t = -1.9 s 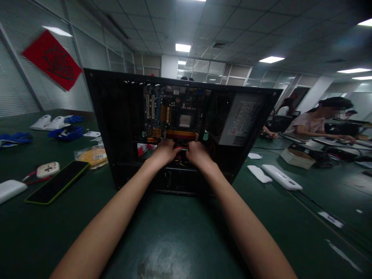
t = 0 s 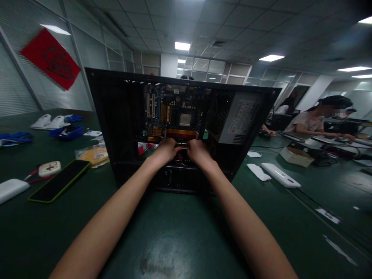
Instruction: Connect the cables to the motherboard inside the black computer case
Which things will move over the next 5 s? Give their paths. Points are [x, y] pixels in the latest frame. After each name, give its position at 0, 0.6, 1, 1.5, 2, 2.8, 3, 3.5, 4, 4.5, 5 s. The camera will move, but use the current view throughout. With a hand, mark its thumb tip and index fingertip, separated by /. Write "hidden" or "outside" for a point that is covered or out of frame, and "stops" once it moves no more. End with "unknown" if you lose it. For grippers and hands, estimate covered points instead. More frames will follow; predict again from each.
left hand: [181, 148]/[177, 150] [181, 149]/[176, 151] [180, 148]/[176, 150] [180, 149]/[176, 150] [180, 148]/[176, 150] [180, 148]/[177, 145] [180, 149]/[179, 146] [180, 151]/[179, 148] [179, 148]/[174, 143] [180, 145]/[179, 137] [181, 148]/[176, 146]
right hand: [189, 148]/[187, 149] [189, 147]/[187, 149] [189, 147]/[187, 149] [189, 148]/[187, 150] [189, 148]/[187, 150] [188, 148]/[187, 149] [188, 149]/[187, 149] [187, 148]/[187, 150] [186, 145]/[184, 144] [185, 138]/[180, 137] [186, 145]/[182, 140]

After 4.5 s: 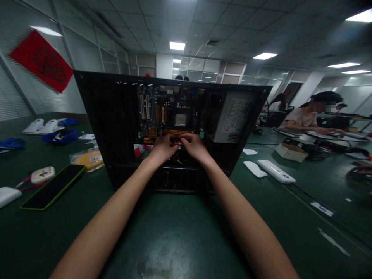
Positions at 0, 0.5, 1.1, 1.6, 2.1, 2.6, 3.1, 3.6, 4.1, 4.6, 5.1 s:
left hand: [177, 145]/[176, 138] [177, 148]/[173, 146] [176, 151]/[173, 148] [177, 153]/[174, 152] [177, 151]/[173, 151] [176, 152]/[173, 152] [177, 149]/[174, 152] [177, 149]/[172, 148] [177, 149]/[176, 145] [177, 150]/[177, 148] [177, 150]/[171, 148]
right hand: [181, 139]/[176, 137] [183, 145]/[179, 141] [185, 147]/[182, 146] [185, 148]/[183, 148] [185, 148]/[183, 148] [186, 149]/[183, 149] [185, 147]/[183, 148] [185, 148]/[184, 148] [185, 147]/[185, 148] [183, 145]/[185, 147] [185, 147]/[185, 149]

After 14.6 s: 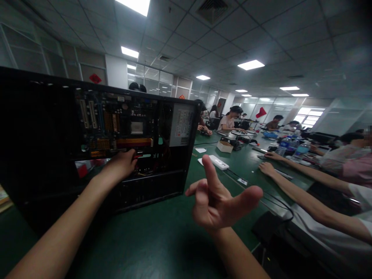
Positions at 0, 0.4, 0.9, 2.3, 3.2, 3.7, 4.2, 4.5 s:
left hand: [136, 160]/[136, 159] [137, 160]/[136, 158] [137, 160]/[136, 159] [135, 160]/[131, 161] [135, 160]/[132, 163] stops
right hand: [201, 189]/[258, 196] [208, 184]/[297, 193] [200, 178]/[249, 171] [144, 159]/[143, 160] stops

